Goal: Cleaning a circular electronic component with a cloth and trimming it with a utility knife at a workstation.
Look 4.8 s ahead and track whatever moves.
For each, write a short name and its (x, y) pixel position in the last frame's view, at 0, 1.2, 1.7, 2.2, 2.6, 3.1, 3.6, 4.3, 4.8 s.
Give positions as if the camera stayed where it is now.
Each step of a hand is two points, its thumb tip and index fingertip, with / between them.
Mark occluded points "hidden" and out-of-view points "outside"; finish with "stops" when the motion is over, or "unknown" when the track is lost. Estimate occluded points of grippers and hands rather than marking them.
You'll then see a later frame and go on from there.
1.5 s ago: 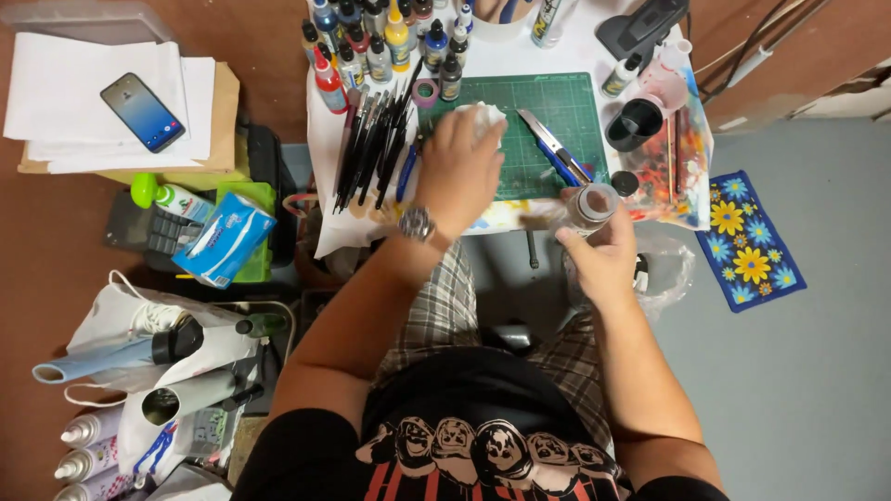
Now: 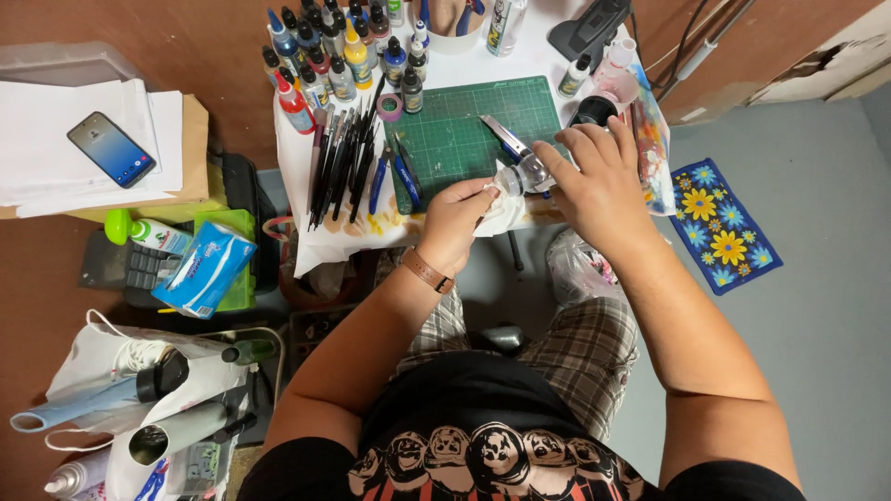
crumpled white tissue: (501, 209) (468, 191) (467, 217) (465, 201) (492, 148) (499, 144) (511, 152) (500, 134) (509, 142)
clear plastic solvent bottle: (536, 173) (501, 52) (480, 34) (486, 53) stops
blue utility knife: (512, 143) (512, 143) (512, 143) (511, 145) (535, 172) (543, 174) stops
left hand: (500, 188)/(499, 180) (453, 183)/(455, 170) (455, 209)/(454, 196) (451, 191)/(453, 181) (482, 156)/(487, 141) (485, 157)/(486, 165) (491, 157)/(492, 163) (479, 140)/(485, 149) (489, 152)/(491, 159)
right hand: (557, 180)/(538, 145) (488, 72)/(506, 47) (473, 45)/(495, 36) (521, 169)/(542, 144) (543, 199)/(557, 179) (542, 196)/(554, 177) (544, 197)/(556, 178) (544, 196)/(557, 189) (546, 196)/(559, 189)

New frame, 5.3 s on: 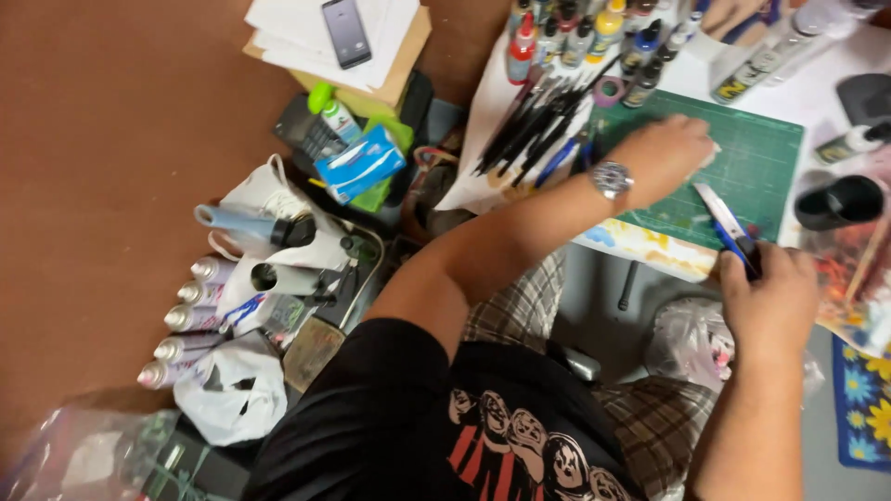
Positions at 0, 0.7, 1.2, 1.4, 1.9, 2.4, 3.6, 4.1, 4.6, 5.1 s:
crumpled white tissue: (711, 150) (698, 211) (705, 200) (705, 215) (700, 205) (696, 213) (717, 208) (715, 180) (714, 181) (698, 179)
blue utility knife: (729, 230) (679, 283) (679, 279) (680, 284) (679, 280) (679, 282) (679, 277) (678, 275) (680, 274) (731, 289)
left hand: (666, 158)/(695, 160) (679, 206)/(678, 211) (683, 197)/(680, 204) (681, 218)/(675, 224) (672, 209)/(663, 215) (673, 218)/(663, 223) (678, 209)/(674, 217) (684, 183)/(673, 196) (686, 197)/(676, 202) (686, 162)/(709, 160)
right hand: (731, 255)/(755, 245) (694, 287)/(653, 289) (690, 284)/(653, 292) (691, 286)/(653, 291) (689, 285)/(654, 293) (689, 284)/(653, 293) (688, 281)/(650, 284) (688, 281)/(650, 284) (687, 281)/(657, 291) (711, 312)/(753, 313)

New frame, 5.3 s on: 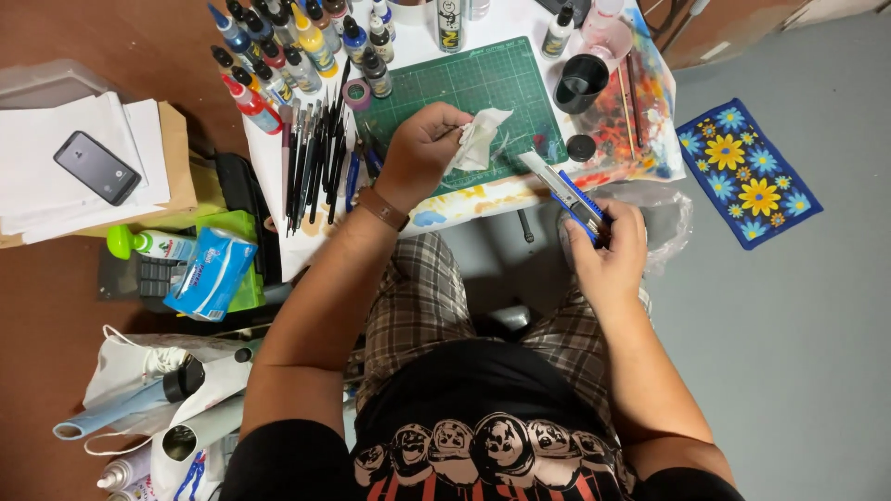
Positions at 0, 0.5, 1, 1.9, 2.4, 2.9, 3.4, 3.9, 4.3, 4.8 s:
crumpled white tissue: (477, 139) (499, 156) (437, 153) (531, 167) (512, 134) (510, 127) (498, 146) (500, 127) (488, 145) (513, 146)
blue utility knife: (569, 195) (559, 196) (535, 112) (512, 96) stops
left hand: (457, 127)/(471, 115) (477, 150)/(486, 140) (420, 160)/(423, 151) (495, 169)/(503, 147) (429, 189)/(426, 189) stops
right hand: (568, 220)/(597, 202) (558, 221)/(586, 204) (540, 143)/(566, 134) (549, 160)/(548, 149) (519, 145)/(514, 138) (517, 140)/(516, 139) (509, 153)/(510, 154) (510, 141)/(515, 144) (502, 148)/(503, 151) (513, 160)/(505, 159)

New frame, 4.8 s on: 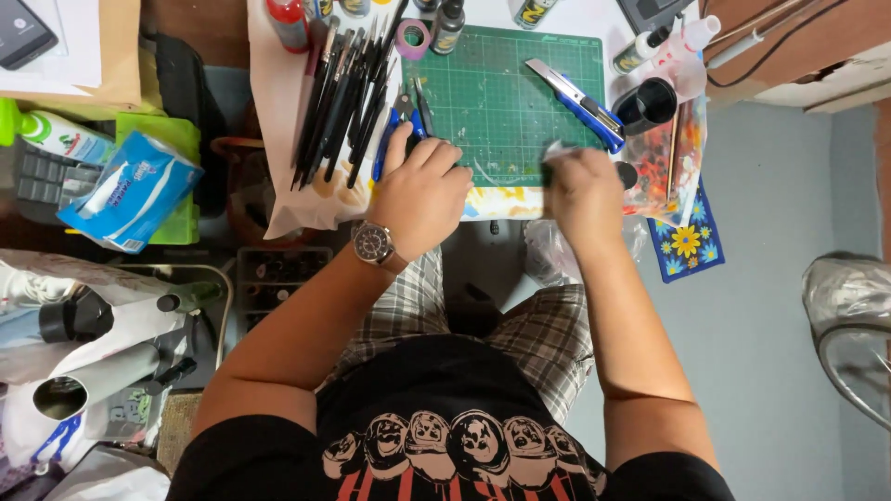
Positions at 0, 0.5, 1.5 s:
crumpled white tissue: (557, 150) (536, 152) (489, 166)
right hand: (552, 164)/(545, 161) (535, 161)/(529, 162) (496, 179)/(498, 168)

